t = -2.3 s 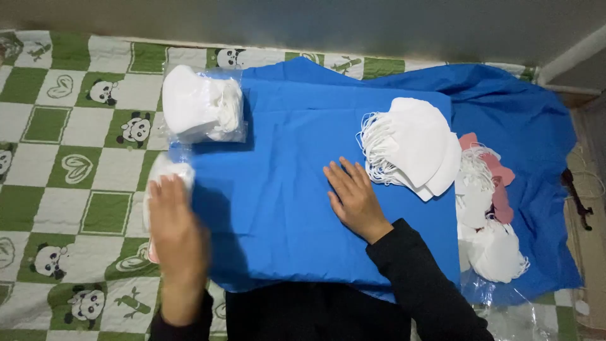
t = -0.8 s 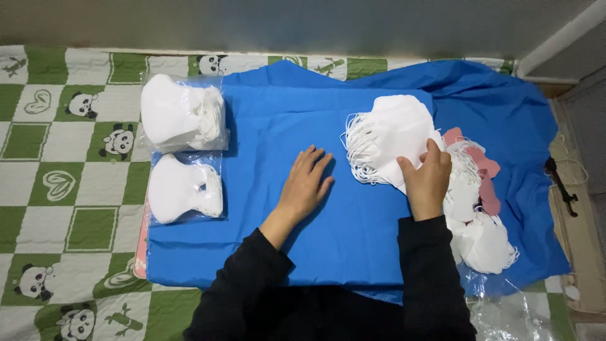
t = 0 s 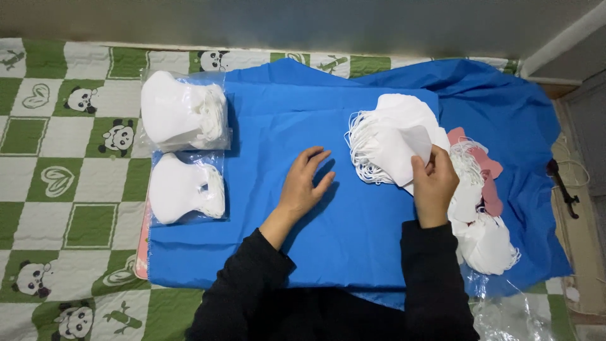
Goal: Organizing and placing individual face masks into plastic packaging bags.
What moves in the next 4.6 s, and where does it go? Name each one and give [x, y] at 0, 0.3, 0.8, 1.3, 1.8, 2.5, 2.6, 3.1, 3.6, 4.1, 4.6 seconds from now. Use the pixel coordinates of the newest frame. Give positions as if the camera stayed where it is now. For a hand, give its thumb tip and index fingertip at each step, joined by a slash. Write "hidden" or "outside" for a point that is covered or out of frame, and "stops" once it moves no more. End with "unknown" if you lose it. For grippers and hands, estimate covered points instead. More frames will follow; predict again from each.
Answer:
lap table covered in blue cloth: [301, 184] [301, 184] [301, 184] [301, 184] [301, 184] [300, 185] [299, 186] [300, 200] [297, 196] [300, 196] [298, 190]
white face mask: [403, 150] [378, 177] [319, 166] stops
left hand: [333, 174]/[329, 153] [334, 180]/[320, 136] [292, 160]/[287, 148] [284, 164]/[291, 151] [279, 174]/[280, 162] [149, 246]/[140, 239] [157, 247]/[145, 245] [144, 266]/[142, 277] [141, 254]/[139, 253] [152, 247]/[130, 221] [202, 235]/[199, 203]
right hand: [415, 156]/[425, 148] [396, 185]/[407, 162] [339, 170]/[345, 144] [339, 170]/[328, 159] [338, 175]/[330, 163] [440, 251]/[445, 240] [439, 251]/[443, 240] [440, 272]/[456, 262] [429, 278]/[457, 257] [394, 275]/[416, 239] [426, 198]/[445, 172]

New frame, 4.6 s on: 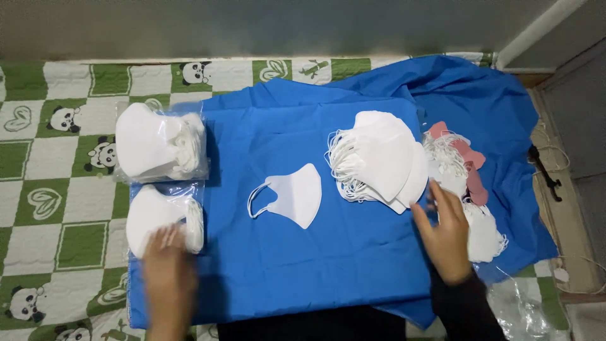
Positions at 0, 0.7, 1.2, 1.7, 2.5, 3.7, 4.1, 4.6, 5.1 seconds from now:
white face mask: [381, 161] [382, 161] [385, 166] [397, 173] [303, 196] stops
white face mask: hidden hidden hidden hidden [381, 157] [381, 157] [382, 162] [383, 164] [375, 183]
left hand: [189, 260]/[183, 230] [308, 199]/[297, 176] [297, 193]/[294, 170] [301, 192]/[280, 169] [272, 210]/[264, 197] [280, 201]/[276, 179] [278, 197]/[275, 181] [278, 198]/[276, 182] [280, 196]/[273, 176]
right hand: [413, 207]/[431, 181] [384, 177]/[413, 155] [385, 176]/[408, 162] [424, 175]/[427, 169] [319, 191]/[317, 168] [369, 173]/[374, 155] [387, 170]/[416, 150] [387, 172]/[412, 149] [398, 190]/[392, 181]

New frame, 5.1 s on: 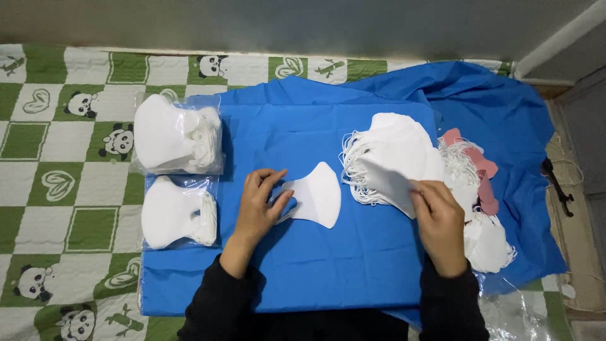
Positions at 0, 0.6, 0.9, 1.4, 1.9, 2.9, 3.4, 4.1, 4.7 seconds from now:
white face mask: [390, 185] [319, 193] [314, 195] [315, 195] [316, 197] [318, 196] hidden hidden hidden
white face mask: hidden [397, 161] [397, 161] [397, 161] [397, 161] [403, 167] [320, 192] [315, 196] [314, 195]
left hand: [293, 192]/[287, 171] [281, 202]/[278, 189] [275, 203]/[275, 189] [279, 200]/[280, 187] [282, 202]/[279, 186] [292, 197]/[278, 178] [292, 208]/[287, 176] [278, 202]/[280, 184] [283, 203]/[282, 185]
right hand: [413, 193]/[407, 184] [341, 192]/[342, 165] [336, 196]/[330, 177] [342, 197]/[333, 179] [347, 197]/[335, 179] [416, 179]/[436, 155] [344, 199]/[353, 169] [332, 201]/[334, 174] [358, 187]/[359, 178]

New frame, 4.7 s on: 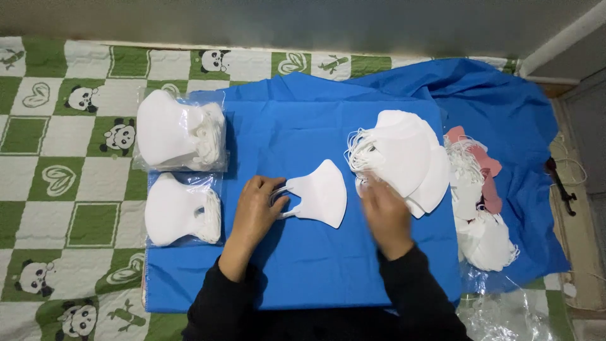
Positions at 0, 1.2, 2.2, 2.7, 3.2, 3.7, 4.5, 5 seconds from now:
white face mask: [402, 154] [356, 194] [319, 195] [322, 194] [322, 194] [322, 194] hidden hidden
white face mask: hidden [401, 153] [401, 153] [401, 153] [404, 154] [411, 161] [320, 190] [319, 194]
left hand: [285, 200]/[284, 182] [308, 212]/[287, 160] [277, 196]/[282, 183] [284, 196]/[281, 180] [287, 196]/[280, 178] [291, 199]/[280, 175] [281, 191]/[281, 178] [278, 195]/[282, 181]
right hand: [361, 185]/[363, 176] [376, 202]/[385, 182] [340, 199]/[338, 180] [361, 192]/[363, 178] [404, 173]/[442, 151] [427, 173]/[446, 152] [344, 199]/[344, 174] [338, 202]/[337, 177]

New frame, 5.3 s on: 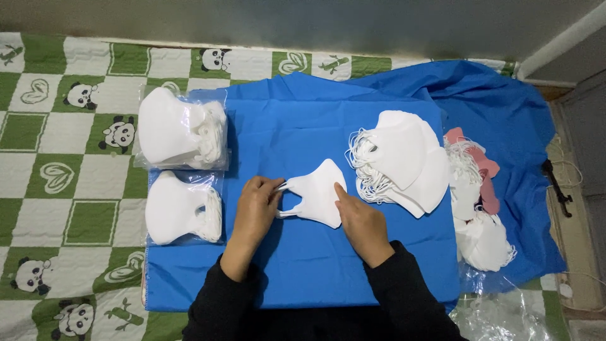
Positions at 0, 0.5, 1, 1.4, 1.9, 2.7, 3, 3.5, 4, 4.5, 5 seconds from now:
white face mask: [401, 152] [402, 152] [404, 153] [414, 162] [329, 189] [320, 192] [320, 192] [322, 193] [322, 193] [322, 193] hidden
white face mask: hidden hidden hidden hidden [400, 150] [400, 150] [400, 150] [401, 152] [404, 153] [379, 178] [325, 190]
left hand: [280, 196]/[284, 182] [287, 195]/[281, 177] [288, 195]/[281, 178] [296, 193]/[281, 167] [290, 194]/[287, 174] [276, 197]/[284, 181] [278, 195]/[282, 181] [287, 194]/[278, 173] [288, 195]/[279, 174] [306, 205]/[284, 158] [290, 196]/[286, 179]
right hand: [337, 201]/[333, 182] [406, 167]/[440, 147] [420, 168]/[437, 148] [441, 178]/[445, 174] [360, 193]/[363, 172] [345, 197]/[337, 180] [346, 197]/[338, 179] [401, 165]/[439, 145] [421, 167]/[432, 148] [399, 204]/[400, 178] [355, 196]/[349, 174]

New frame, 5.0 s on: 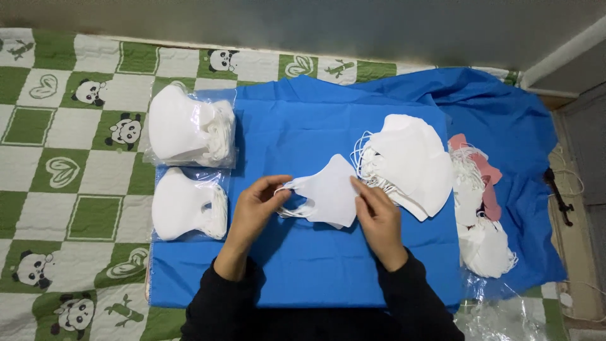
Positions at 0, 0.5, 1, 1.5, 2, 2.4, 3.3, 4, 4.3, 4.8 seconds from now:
white face mask: [405, 159] [405, 159] [405, 159] [402, 160] [402, 159] [403, 163] [324, 195] [321, 194] [322, 195] [326, 195]
right hand: [358, 198]/[354, 176] [349, 202]/[340, 182] [355, 201]/[348, 184] [399, 173]/[437, 152] [401, 176]/[434, 155] [416, 175]/[428, 161] [339, 202]/[344, 175] [336, 203]/[342, 181] [343, 205]/[350, 183] [401, 167]/[437, 145]

